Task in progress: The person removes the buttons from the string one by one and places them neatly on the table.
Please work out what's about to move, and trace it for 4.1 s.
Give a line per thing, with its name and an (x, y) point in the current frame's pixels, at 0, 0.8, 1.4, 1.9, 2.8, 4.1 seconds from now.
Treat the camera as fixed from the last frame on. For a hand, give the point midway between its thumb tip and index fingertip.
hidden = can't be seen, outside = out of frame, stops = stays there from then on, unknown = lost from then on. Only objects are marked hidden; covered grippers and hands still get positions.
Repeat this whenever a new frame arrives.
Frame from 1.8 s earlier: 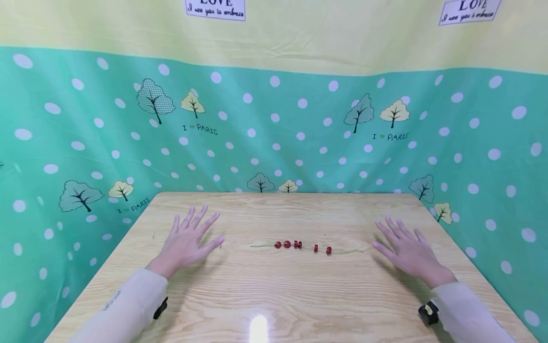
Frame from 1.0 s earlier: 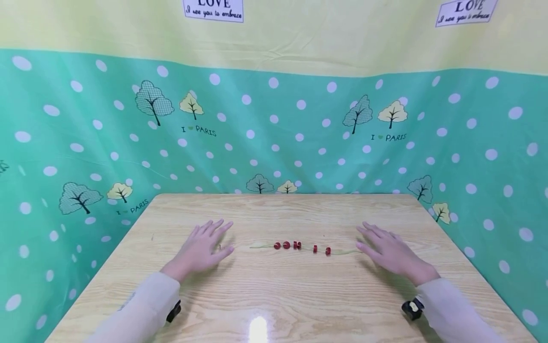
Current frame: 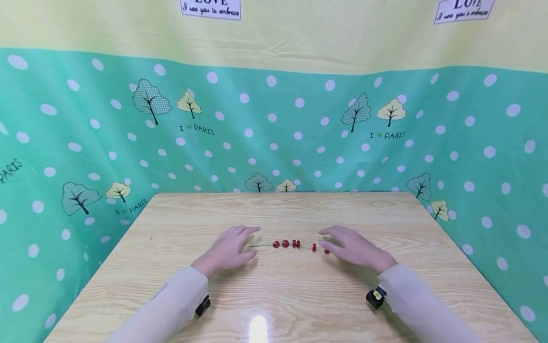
red button: (276, 244) (276, 244) (276, 244) (278, 242) (285, 236) (285, 232)
thin green string with red buttons: (308, 247) (308, 247) (294, 243) (293, 240) (295, 244) (307, 244)
left hand: (255, 241) (267, 242) (271, 239) (273, 240) (281, 237) (285, 234)
right hand: (318, 239) (290, 243) (279, 246) (280, 244) (282, 237) (287, 232)

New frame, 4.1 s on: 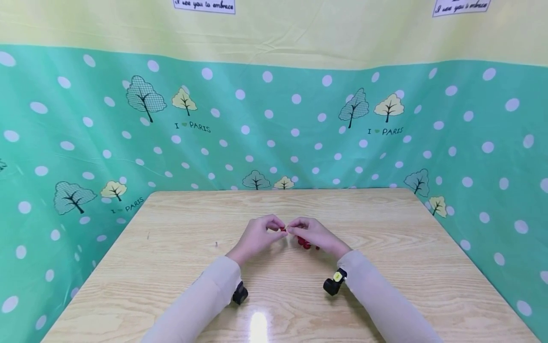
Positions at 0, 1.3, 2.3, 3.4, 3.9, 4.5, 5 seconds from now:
red button: (283, 230) (274, 229) (265, 229) (259, 236) (259, 240) stops
thin green string with red buttons: (304, 243) (310, 243) (314, 244) stops
left hand: (283, 232) (273, 229) (265, 231) (259, 238) (260, 244) stops
right hand: (284, 230) (289, 229) (294, 231) (298, 231) stops

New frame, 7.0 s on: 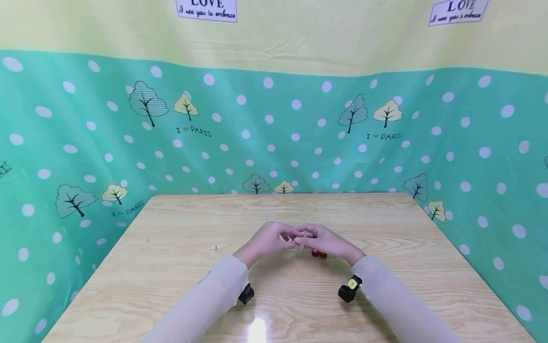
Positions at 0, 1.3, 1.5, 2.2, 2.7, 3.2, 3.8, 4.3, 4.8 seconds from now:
red button: hidden (294, 236) (293, 237) (289, 235) (282, 232) (273, 230) (265, 229) (260, 229) (256, 229)
left hand: (298, 243) (294, 241) (294, 242) (288, 240) (281, 237) (273, 234) (264, 233) (259, 233) (255, 232)
right hand: (291, 237) (295, 241) (296, 241) (298, 239) (299, 239) (300, 239) stops

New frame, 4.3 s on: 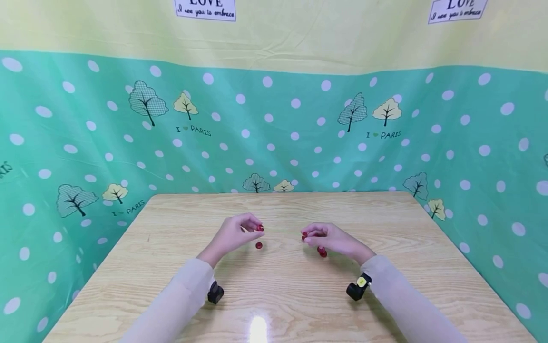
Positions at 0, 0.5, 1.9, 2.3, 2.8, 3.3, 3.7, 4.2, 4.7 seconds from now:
red button: (259, 228) (256, 228) (252, 239) (252, 243) (253, 244) (253, 245) hidden hidden hidden
left hand: (259, 232) (255, 231) (250, 244) (250, 248) (251, 249) (250, 248) (255, 243) (271, 237) (291, 239)

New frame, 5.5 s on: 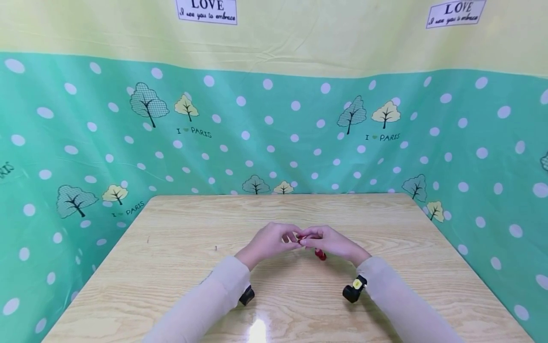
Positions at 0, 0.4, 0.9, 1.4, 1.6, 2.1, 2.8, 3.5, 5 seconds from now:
red button: (301, 239) (300, 239) (297, 236) (295, 235) (294, 234) (291, 233) (286, 232) (282, 230) (267, 230)
left hand: (300, 243) (298, 243) (296, 240) (294, 238) (293, 237) (292, 237) (286, 235) (281, 233) (266, 233)

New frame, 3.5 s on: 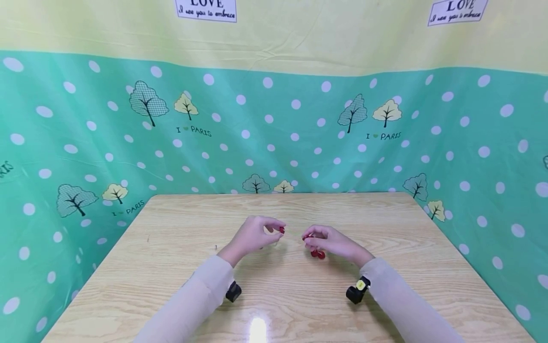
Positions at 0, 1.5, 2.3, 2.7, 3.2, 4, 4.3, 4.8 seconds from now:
red button: (282, 230) (267, 229) (257, 229) (253, 229) (249, 230) (247, 241) (246, 243) (246, 246)
left hand: (281, 232) (266, 232) (255, 231) (251, 231) (246, 232) (243, 245) (244, 247) (242, 250)

